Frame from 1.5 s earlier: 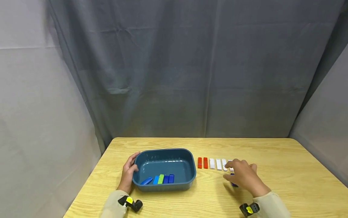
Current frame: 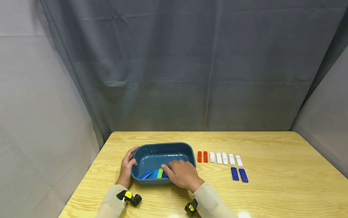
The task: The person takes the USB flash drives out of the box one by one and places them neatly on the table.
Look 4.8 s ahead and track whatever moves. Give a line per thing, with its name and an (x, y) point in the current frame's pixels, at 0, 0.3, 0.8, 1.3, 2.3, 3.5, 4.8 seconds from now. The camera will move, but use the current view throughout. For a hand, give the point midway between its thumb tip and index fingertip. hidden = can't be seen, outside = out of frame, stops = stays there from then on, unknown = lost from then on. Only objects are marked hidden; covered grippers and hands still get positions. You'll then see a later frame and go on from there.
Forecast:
right hand: (170, 167) (170, 169) (172, 172) (170, 172) (171, 173) (175, 160) (182, 158)

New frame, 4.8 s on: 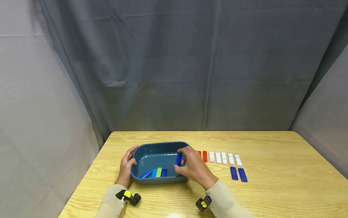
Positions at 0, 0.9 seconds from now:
dark blue USB flash drive: (179, 159) (216, 157)
right hand: (181, 158) (217, 156)

